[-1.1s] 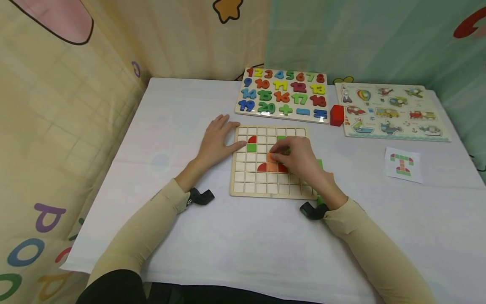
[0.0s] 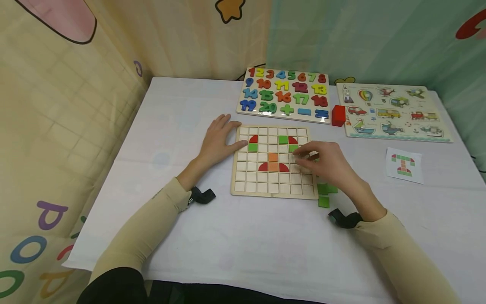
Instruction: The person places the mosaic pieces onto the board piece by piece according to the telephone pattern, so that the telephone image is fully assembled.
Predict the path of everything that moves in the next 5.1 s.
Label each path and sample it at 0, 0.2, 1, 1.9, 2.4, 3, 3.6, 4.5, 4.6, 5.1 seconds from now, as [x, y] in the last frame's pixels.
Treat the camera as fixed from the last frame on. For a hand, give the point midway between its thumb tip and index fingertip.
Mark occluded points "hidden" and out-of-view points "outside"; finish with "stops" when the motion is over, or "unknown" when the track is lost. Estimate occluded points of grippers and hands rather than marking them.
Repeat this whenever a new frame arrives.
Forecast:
orange square tile: [330, 177] [330, 177] [331, 178] [312, 149] [279, 141] [273, 148] stops
green square tile: [319, 163] [319, 163] [319, 163] [319, 163] [319, 163] hidden hidden [319, 163] [320, 162] [307, 150]
right hand: [295, 159] [310, 160] [328, 178] [313, 146] [281, 137] [272, 144] [278, 144] [316, 163] [317, 163] [306, 144]

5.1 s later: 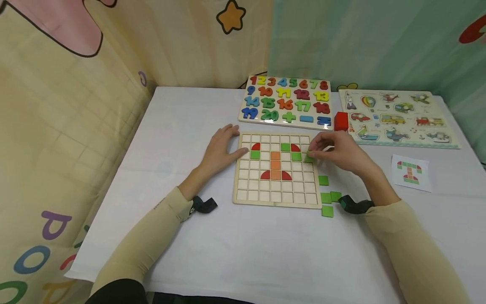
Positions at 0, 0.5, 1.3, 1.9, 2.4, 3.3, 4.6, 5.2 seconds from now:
green square tile: [310, 158] [278, 145] stops
green square tile: [323, 181] [323, 181] [323, 181] [323, 181] [323, 181] [326, 179] [266, 145] [265, 146]
right hand: [309, 152] [277, 140] [273, 147] [293, 152] [315, 169] [325, 181] [264, 140] [265, 145]

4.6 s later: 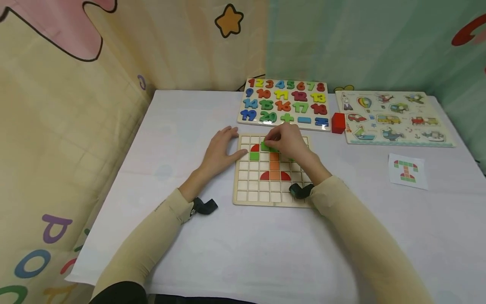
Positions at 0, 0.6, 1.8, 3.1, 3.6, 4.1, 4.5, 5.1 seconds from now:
green square tile: [335, 196] [335, 196] [335, 196] [335, 196] [335, 196] [335, 196] [336, 196] [293, 184]
right hand: [263, 142] [265, 146] [287, 148] [303, 156] [325, 178] [334, 199] [336, 196] [293, 181]

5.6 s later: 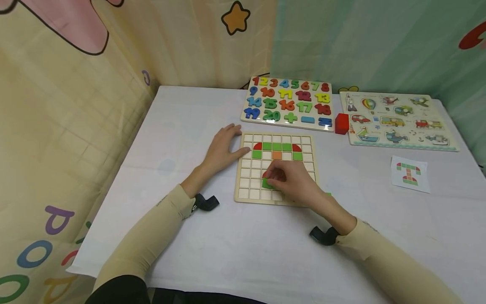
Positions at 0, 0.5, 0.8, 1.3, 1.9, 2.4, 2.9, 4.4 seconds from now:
green square tile: [329, 194] [329, 194] [329, 194] [329, 194] [329, 194] [328, 194] [328, 193] [283, 183]
right hand: [264, 182] [263, 186] [271, 182] [311, 183] [327, 196] [326, 198] [328, 194] [283, 181]

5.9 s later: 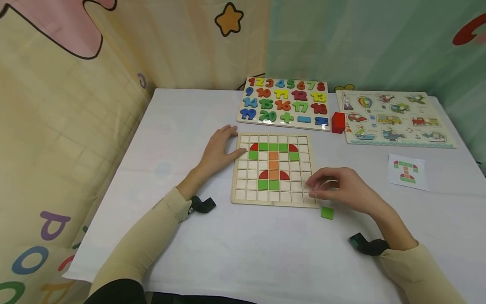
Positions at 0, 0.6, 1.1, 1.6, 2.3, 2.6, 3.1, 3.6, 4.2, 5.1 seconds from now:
green square tile: [327, 213] [327, 213] [326, 212] [309, 188] [287, 185] stops
left hand: [240, 142] [240, 142] [240, 142] [240, 142] [241, 141] [240, 142] [241, 141] [240, 141] [247, 151] [254, 156]
right hand: [308, 191] [327, 218] [325, 216] [309, 189] [286, 182] [284, 188] [284, 189] [285, 181] [297, 156] [287, 149]

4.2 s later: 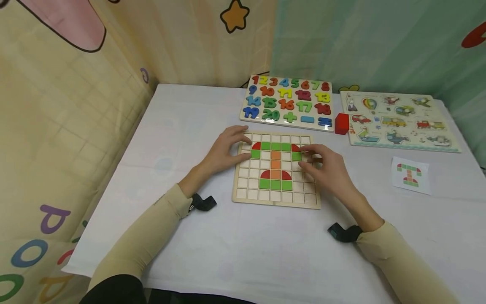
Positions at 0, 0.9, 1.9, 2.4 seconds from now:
right hand: [300, 156] [290, 149] [297, 149] [290, 149]

